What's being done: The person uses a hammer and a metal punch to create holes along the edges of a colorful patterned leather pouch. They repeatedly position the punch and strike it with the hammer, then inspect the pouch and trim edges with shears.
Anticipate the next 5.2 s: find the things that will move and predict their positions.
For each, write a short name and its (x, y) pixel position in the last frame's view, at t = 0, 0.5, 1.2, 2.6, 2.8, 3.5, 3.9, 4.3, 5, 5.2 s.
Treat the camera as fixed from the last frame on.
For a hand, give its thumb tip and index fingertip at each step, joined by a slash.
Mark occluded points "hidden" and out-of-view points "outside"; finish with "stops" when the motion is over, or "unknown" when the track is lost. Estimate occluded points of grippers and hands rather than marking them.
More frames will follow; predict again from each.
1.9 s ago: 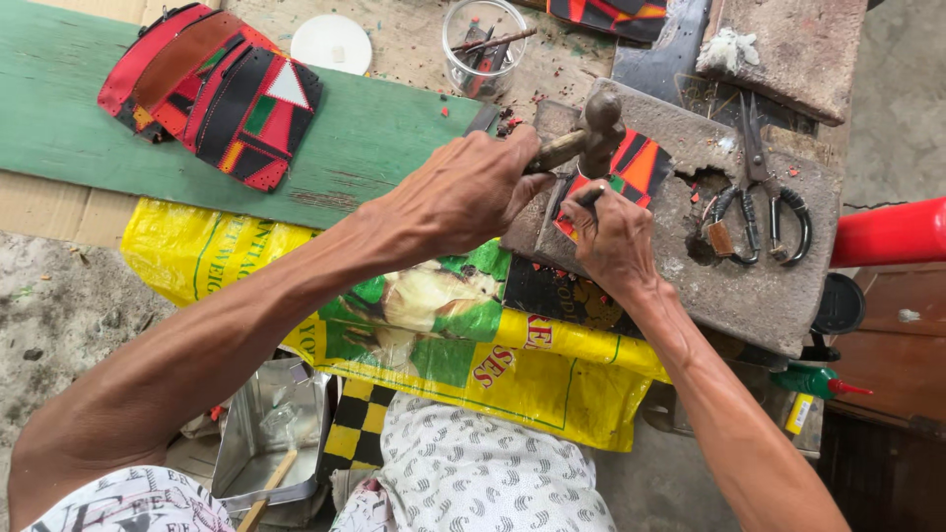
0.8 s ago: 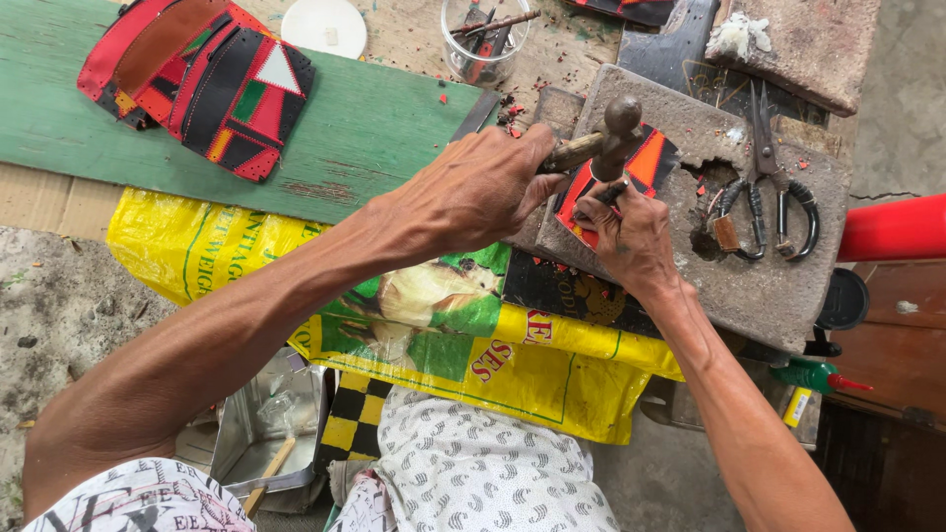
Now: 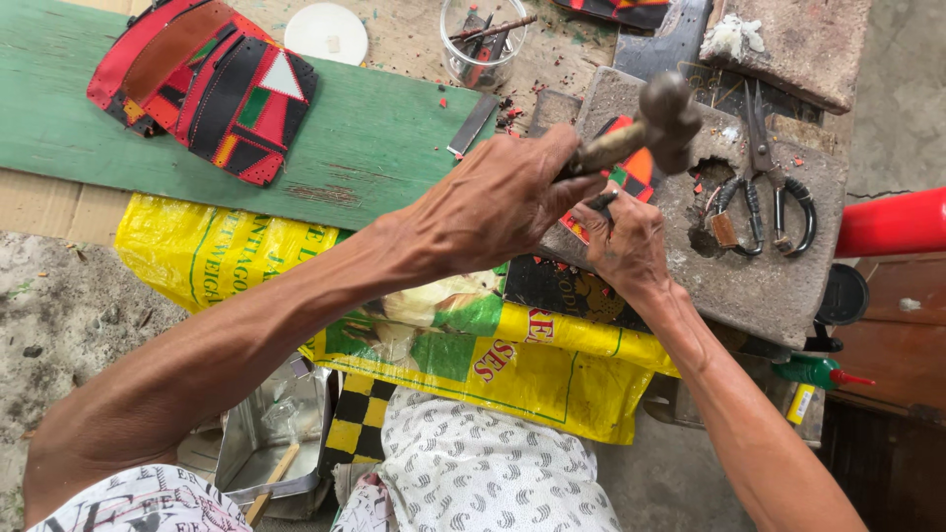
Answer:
ball-peen hammer with wooden handle: (606, 149) (606, 176) (534, 176) (519, 181) (520, 181) (567, 138) (604, 133) (642, 20) (545, 180) (538, 183)
dark metal hole punch: (600, 199) (597, 202) (595, 186) (608, 189) (603, 195) (601, 189) (604, 194) (611, 195) (622, 196) (624, 203)
left hand: (592, 188)/(556, 177) (581, 192)/(550, 185) (524, 200)/(495, 190) (505, 210)/(490, 197) (509, 211)/(493, 197) (565, 180)/(530, 168) (595, 180)/(559, 166) (653, 96)/(620, 80) (530, 212)/(505, 204) (508, 212)/(500, 202)
right hand: (578, 202)/(588, 202) (575, 206)/(588, 204) (572, 194)/(584, 196) (584, 189)/(593, 193) (575, 193)/(589, 197) (576, 195)/(588, 196) (582, 196)/(593, 200) (588, 196)/(590, 192) (597, 190)/(603, 201) (610, 195)/(609, 203)

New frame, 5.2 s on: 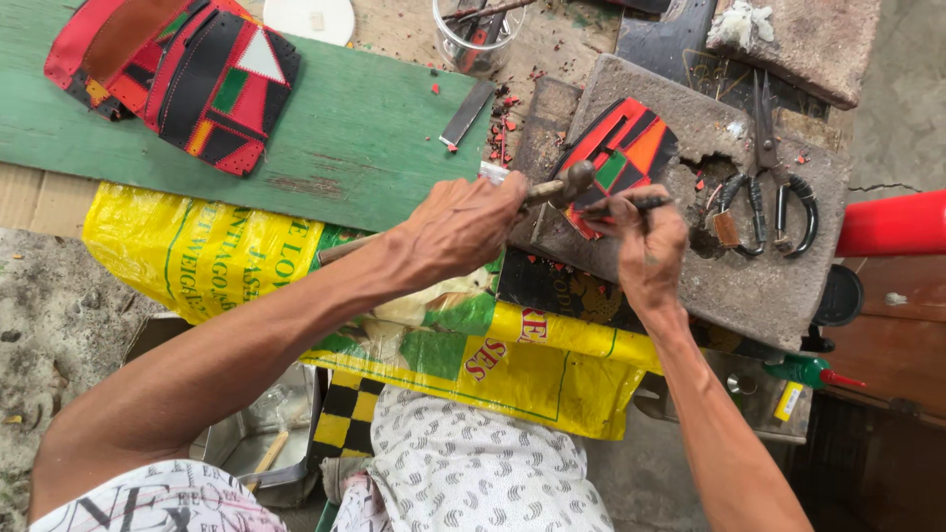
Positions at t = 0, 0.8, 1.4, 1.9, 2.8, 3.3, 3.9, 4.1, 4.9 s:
ball-peen hammer with wooden handle: (541, 192) (449, 182) (378, 176) (378, 176) (378, 176) (378, 176) (414, 171) (517, 170) hidden
dark metal hole punch: (627, 204) (630, 224) (634, 224) (628, 205) (605, 193) (600, 196) (595, 186) (591, 184) (589, 193)
red and black patchwork leather pouch piece with orange triangle: (615, 161) (615, 161) (624, 157) (617, 144) (614, 139) (601, 150) (613, 155) stops
left hand: (506, 212)/(499, 201) (439, 206)/(423, 189) (574, 205)/(569, 141) (549, 165)/(571, 109) (553, 175)/(571, 126) (545, 170)/(565, 119) (429, 179)/(406, 174) (520, 181)/(503, 176) (648, 157)/(599, 137)
right hand: (613, 195)/(612, 203) (618, 215)/(617, 220) (623, 217)/(621, 219) (624, 194)/(624, 199) (586, 186)/(588, 193) (574, 186)/(583, 196) (567, 187)/(580, 194) (567, 188)/(579, 192) (575, 198)/(581, 197)

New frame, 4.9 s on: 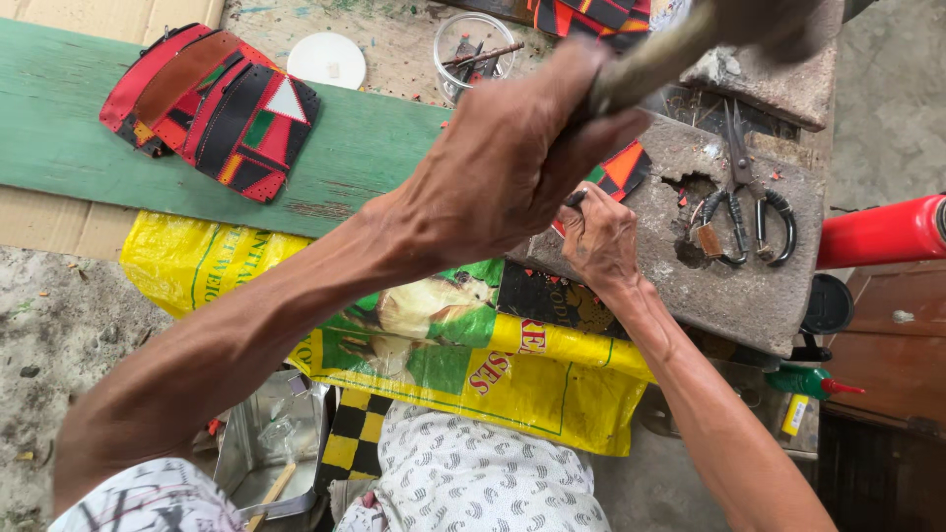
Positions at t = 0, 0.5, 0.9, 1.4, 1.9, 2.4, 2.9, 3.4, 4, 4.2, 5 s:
ball-peen hammer with wooden handle: (650, 66) (510, 185) (505, 178) (506, 175) (508, 173) (524, 179) (519, 173) (521, 174) (598, 170) (629, 146) (671, 117)
dark metal hole punch: (575, 198) (580, 197) (591, 181) (594, 185) (590, 185) (600, 204) (610, 211) (607, 211) (602, 211) (601, 208) (595, 202)
left hand: (606, 140)/(566, 129) (510, 206)/(486, 200) (504, 213)/(478, 206) (504, 212)/(480, 206) (506, 209)/(480, 202) (511, 211)/(493, 202) (500, 209)/(486, 199) (502, 211)/(487, 197) (587, 203)/(555, 193) (600, 197)/(565, 184) (642, 172)/(608, 161)
right hand: (562, 203)/(568, 202) (561, 196)/(573, 198) (574, 190)/(579, 197) (574, 188)/(578, 197) (568, 189)/(575, 196) (581, 201)/(584, 205) (594, 209)/(594, 214) (584, 210)/(588, 212) (579, 208)/(584, 206) (580, 210)/(586, 207) (585, 217)/(586, 217)

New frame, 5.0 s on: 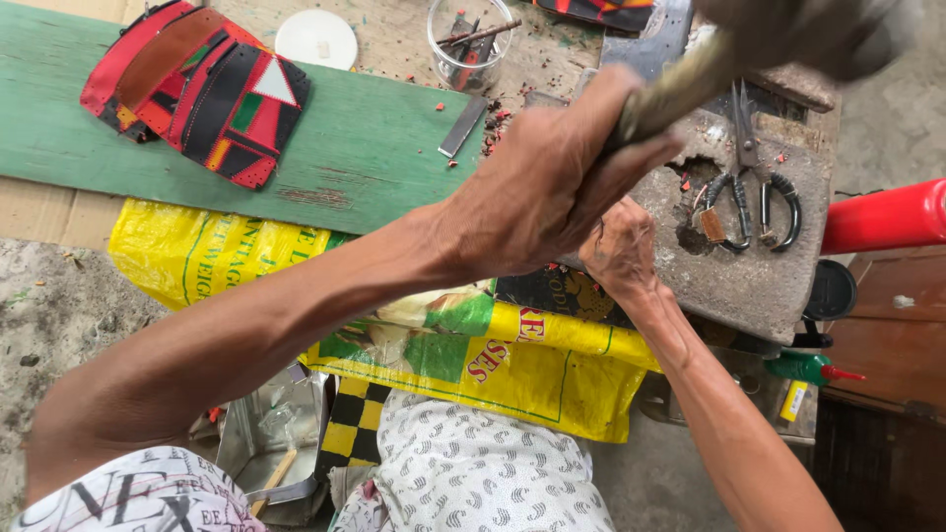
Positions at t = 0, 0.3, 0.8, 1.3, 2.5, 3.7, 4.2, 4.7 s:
ball-peen hammer with wooden handle: (673, 95) (560, 145) (536, 188) (529, 160) (647, 101) (588, 127) (527, 166) (529, 176)
dark metal hole punch: (594, 191) (591, 188) (609, 183) (599, 181) hidden (580, 192) (580, 180) (600, 170)
left hand: (642, 159)/(606, 147) (537, 181)/(512, 178) (497, 204)/(493, 196) (520, 177)/(496, 183) (602, 166)/(565, 147) (563, 168)/(537, 148) (516, 194)/(488, 183) (504, 202)/(487, 193)
right hand: (584, 206)/(585, 206) (574, 201)/(584, 203) (589, 185)/(592, 191) (579, 185)/(583, 189) (580, 192)/(586, 196) (563, 198)/(575, 198) (569, 191)/(576, 182) (582, 179)/(582, 183)

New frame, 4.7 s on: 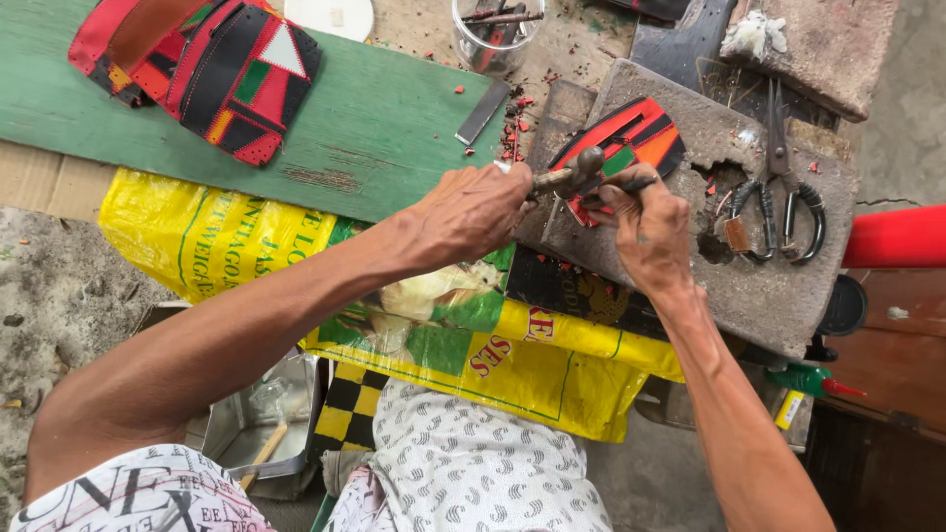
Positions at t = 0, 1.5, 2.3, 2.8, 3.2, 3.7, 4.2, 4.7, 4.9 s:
ball-peen hammer with wooden handle: (548, 180) (601, 166) (395, 190) (386, 204) (386, 204) (386, 204) (386, 204) (386, 204) (408, 196)
dark metal hole punch: (627, 182) (607, 193) (648, 190) (568, 295) (666, 228) (620, 210) (618, 203) stops
red and black patchwork leather pouch piece with orange triangle: (621, 154) (621, 154) (621, 154) (621, 161) (627, 155) (616, 154) (616, 151) (643, 175) (643, 175)
left hand: (523, 209)/(506, 198) (587, 210)/(550, 194) (392, 218)/(378, 206) (574, 188)/(559, 155) (558, 181)/(556, 146) (560, 178)/(574, 133) (556, 182)/(566, 168) (460, 214)/(454, 170) (424, 218)/(398, 195)
right hand: (607, 190)/(606, 194) (593, 204)/(596, 202) (628, 188)/(619, 200) (580, 272)/(559, 284) (666, 225)/(663, 221) (608, 204)/(606, 204) (602, 195)/(603, 204) (591, 195)/(601, 203) (589, 200)/(596, 206)

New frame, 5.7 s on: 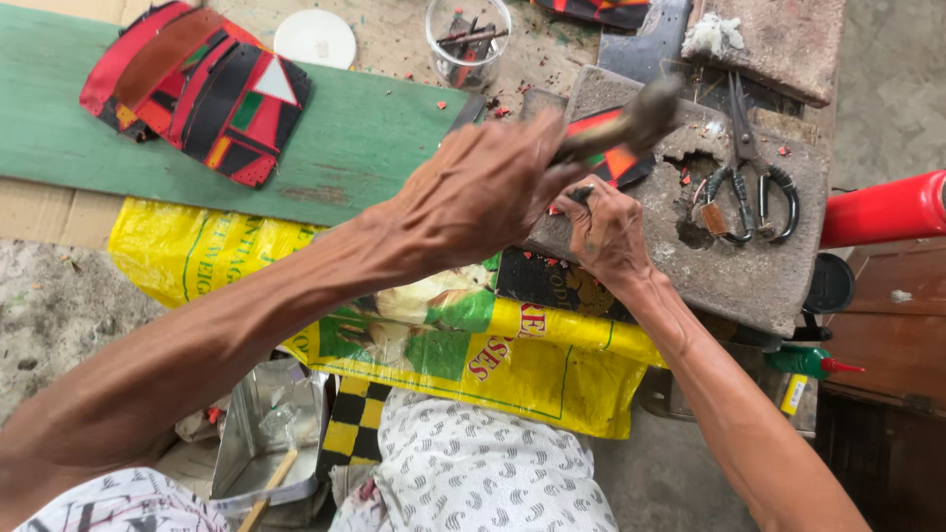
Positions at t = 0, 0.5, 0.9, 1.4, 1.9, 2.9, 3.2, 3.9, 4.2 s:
ball-peen hammer with wooden handle: (591, 140) (664, 60) (536, 152) (526, 187) (506, 158) (608, 86) (565, 163) (540, 145) (611, 102)
dark metal hole punch: (578, 194) (587, 198) (580, 187) (602, 177) (592, 175) (578, 186) (576, 190) (594, 181) (588, 193)
left hand: (585, 170)/(551, 160) (634, 129)/(591, 110) (521, 188)/(497, 174) (512, 212)/(490, 202) (499, 179)/(479, 179) (586, 138)/(543, 126) (551, 190)/(522, 178) (537, 175)/(501, 159) (568, 158)/(545, 151)
right hand: (568, 199)/(577, 200) (574, 200)/(573, 193) (562, 200)/(571, 202) (580, 179)/(580, 188) (573, 180)/(576, 189) (559, 191)/(570, 193) (562, 194)/(568, 193) (571, 186)/(578, 192) (567, 192)/(573, 194)

